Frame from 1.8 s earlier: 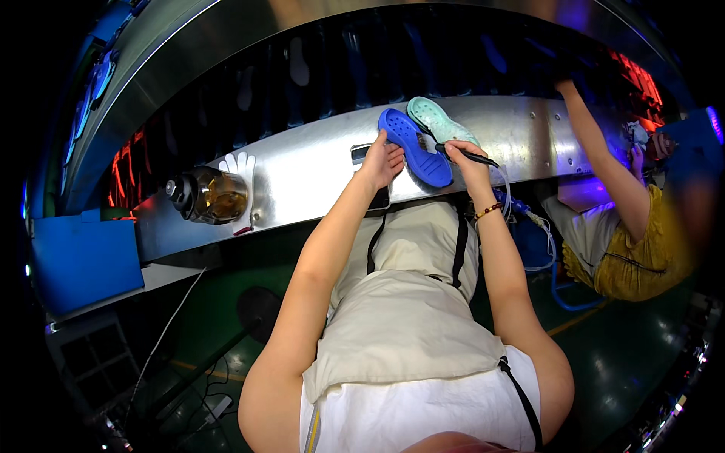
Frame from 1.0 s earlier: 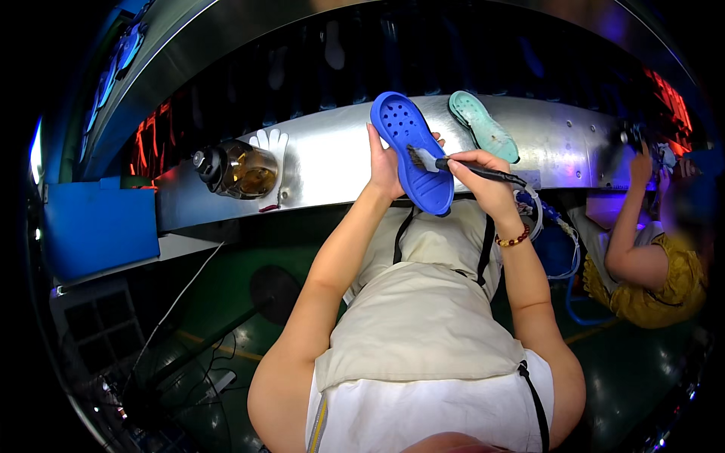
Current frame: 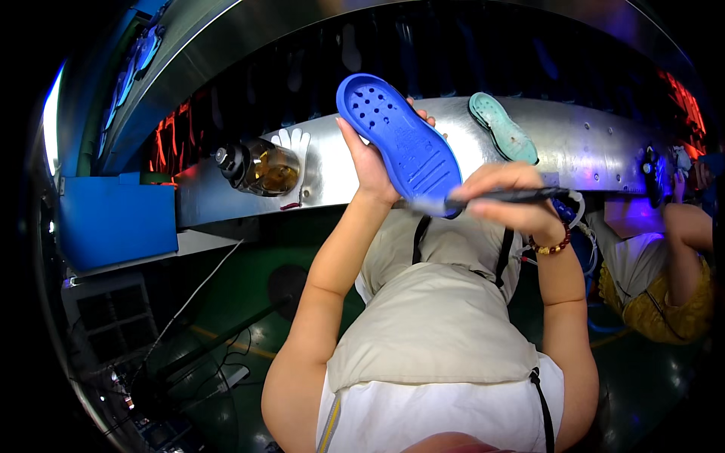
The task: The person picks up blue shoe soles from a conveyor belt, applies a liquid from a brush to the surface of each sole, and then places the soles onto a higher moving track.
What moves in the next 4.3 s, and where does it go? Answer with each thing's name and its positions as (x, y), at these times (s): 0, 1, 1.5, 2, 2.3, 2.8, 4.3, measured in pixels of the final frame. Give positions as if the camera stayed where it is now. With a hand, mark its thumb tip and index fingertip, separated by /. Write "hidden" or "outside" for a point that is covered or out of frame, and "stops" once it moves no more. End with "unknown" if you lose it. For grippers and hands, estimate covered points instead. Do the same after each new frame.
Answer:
blue shoe sole: (400, 144) (422, 116) (428, 99) (467, 156) (458, 184) (433, 174) (432, 146)
black-handled brush with feed tube: (487, 198) (468, 194) (482, 193) (489, 202) (499, 210) (515, 171) (485, 116)
left hand: (335, 120)/(412, 101) (376, 122)/(426, 104) (378, 109)/(425, 96) (428, 127)/(458, 138) (441, 154)/(455, 170) (413, 150)/(428, 160) (414, 140)/(430, 136)
right hand: (470, 203)/(461, 186) (473, 192)/(465, 181) (477, 189)/(470, 178) (481, 222)/(471, 206) (490, 228)/(478, 215) (502, 193)/(490, 177) (476, 95)/(474, 114)

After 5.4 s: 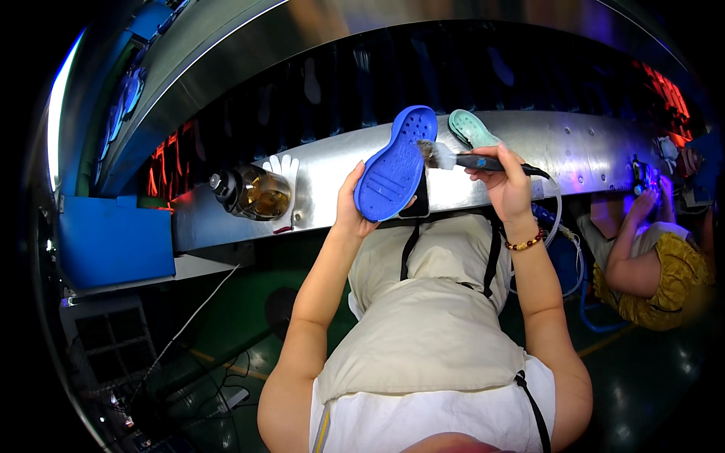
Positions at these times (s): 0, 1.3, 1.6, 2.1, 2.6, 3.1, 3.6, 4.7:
blue shoe sole: (398, 163) (154, 61) stops
blue shoe sole: hidden outside (262, 11) (396, 171) (417, 175) (404, 182) (396, 172) (372, 146)
black-handled brush with feed tube: (478, 162) (499, 167) (500, 163) (478, 160) (436, 154) (455, 162) (454, 198) (455, 200)
left hand: (361, 163)/(393, 160) outside (212, 39)/(218, 25) (355, 160)/(409, 155) (370, 157)/(419, 147) (356, 159)/(424, 159) (339, 155)/(409, 145) (310, 140)/(386, 123)
right hand: (503, 147)/(476, 152) (506, 171)/(503, 159) (507, 163)/(503, 154) (484, 158)/(476, 148) (422, 154)/(420, 144) (440, 170)/(435, 160) (443, 204)/(435, 192) (448, 214)/(439, 200)

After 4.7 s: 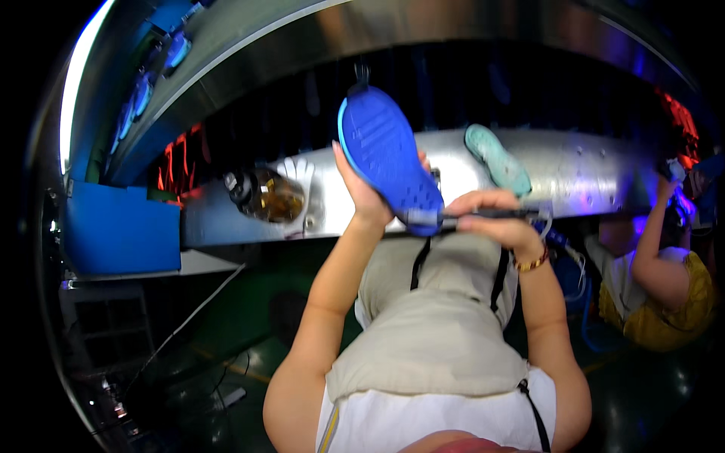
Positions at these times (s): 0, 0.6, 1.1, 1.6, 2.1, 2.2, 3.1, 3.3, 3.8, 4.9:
blue shoe sole: (391, 159) (390, 152) (440, 153) (440, 209) (415, 197) (411, 196) (398, 191) (381, 183) (399, 160) (438, 199)
black-handled brush with feed tube: (470, 216) (465, 198) (474, 204) (494, 232) (486, 223) (489, 231) (445, 225) (459, 223) (458, 210) (477, 243)
left hand: (330, 148)/(406, 137) (334, 141)/(404, 127) (401, 163)/(429, 161) (418, 191)/(435, 202) (355, 169)/(395, 182) (344, 165)/(389, 174) (344, 161)/(408, 150) (325, 159)/(391, 144) (358, 161)/(408, 148) (416, 177)/(438, 180)
right hand: (462, 230)/(454, 215) (461, 200)/(455, 192) (465, 224)/(456, 212) (484, 250)/(473, 239) (481, 237)/(472, 223) (484, 240)/(476, 224) (438, 229)/(434, 219) (451, 244)/(445, 232) (463, 209)/(454, 205) (465, 256)/(457, 245)

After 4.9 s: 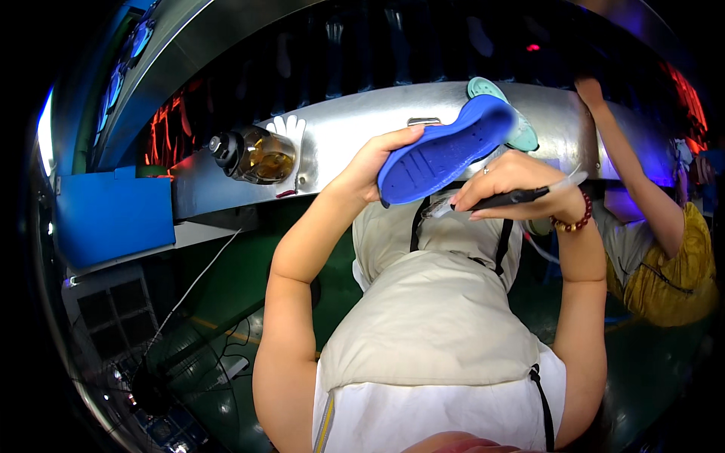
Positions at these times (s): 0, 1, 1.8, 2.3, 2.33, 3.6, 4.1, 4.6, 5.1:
blue shoe sole: (445, 151) (426, 148) (421, 140) (415, 139) (416, 139) (409, 136) (405, 137) (413, 149) (415, 151)
black-handled brush with feed tube: (489, 202) (465, 129) (447, 116) (458, 101) (460, 102) (438, 151) (484, 139) (487, 128) (497, 136)
left hand: (421, 125)/(445, 130) (419, 126)/(444, 133) (406, 123)/(433, 125) (400, 128)/(421, 125) (398, 128)/(420, 126) (389, 126)/(414, 125) (377, 134)/(409, 128) (384, 148)/(416, 141) (382, 151)/(417, 143)
right hand: (476, 216)/(467, 203) (437, 123)/(448, 139) (426, 99)/(438, 122) (441, 83)/(449, 106) (444, 82)/(451, 106) (421, 156)/(427, 137) (488, 134)/(478, 131) (473, 122)/(471, 117) (485, 133)/(480, 125)

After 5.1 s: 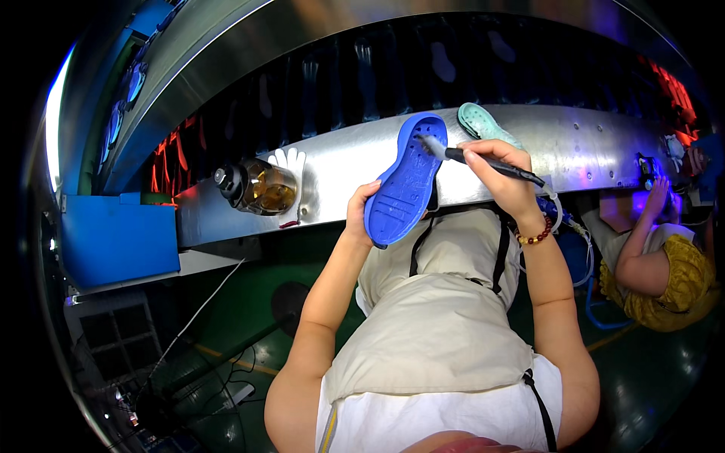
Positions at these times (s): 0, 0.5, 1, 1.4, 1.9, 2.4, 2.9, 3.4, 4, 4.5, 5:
blue shoe sole: (406, 180) (400, 181) (395, 175) (400, 177) (422, 184) (429, 200) (416, 211) (392, 198) (155, 56) (148, 62) (148, 62)
black-handled brush with feed tube: (478, 160) (448, 201) (445, 202) (464, 198) (451, 221) (447, 254) (460, 244) (457, 195) (513, 165) (519, 165) (524, 158)
left hand: (375, 183)/(407, 173) (368, 185)/(398, 175) (362, 176)/(398, 166) (365, 178)/(404, 168) (385, 178)/(422, 173) (390, 190)/(427, 191) (384, 196)/(421, 198) (359, 191)/(391, 187) (135, 77)/(167, 44) outside outside
right hand: (467, 158)/(462, 151) (438, 202)/(436, 194) (451, 217)/(442, 212) (470, 198)/(459, 189) (456, 214)/(448, 214) (446, 257)/(444, 253) (464, 249)/(462, 246) (471, 211)/(463, 205) (508, 158)/(504, 145) (526, 162)/(517, 153) (533, 156)/(523, 144)

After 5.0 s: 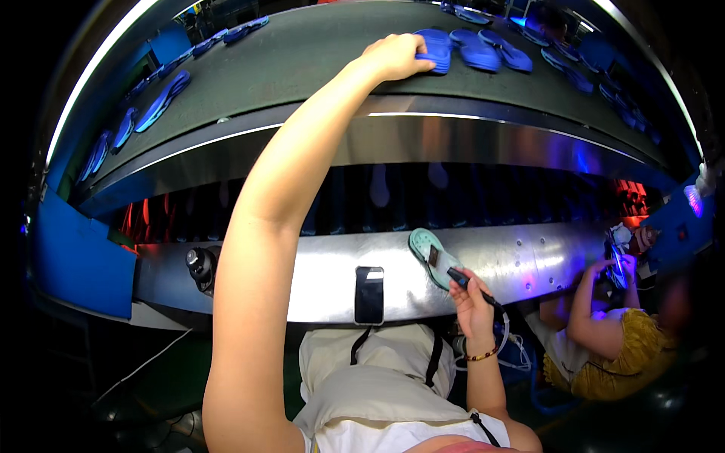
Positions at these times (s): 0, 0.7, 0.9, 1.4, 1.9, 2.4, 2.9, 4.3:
blue shoe sole: (431, 51) (321, 253) (367, 287) (374, 293) (351, 291) (363, 295) (339, 277) (386, 293)
black-handled brush with feed tube: (466, 282) (463, 267) (438, 275) (405, 261) (402, 320) (402, 289) (407, 320) (420, 333)
left hand: (427, 66)/(412, 52) (291, 272)/(338, 257) (345, 277)/(382, 279) (340, 281)/(389, 281) (315, 276)/(365, 275) (324, 273)/(381, 275) (294, 265)/(358, 260) (359, 286)/(376, 296)
right hand: (473, 280)/(466, 269) (467, 267)/(466, 258) (440, 272)/(437, 264) (394, 261)/(393, 254) (389, 326)/(385, 316) (394, 300)/(390, 290) (397, 329)/(389, 318) (409, 352)/(400, 340)

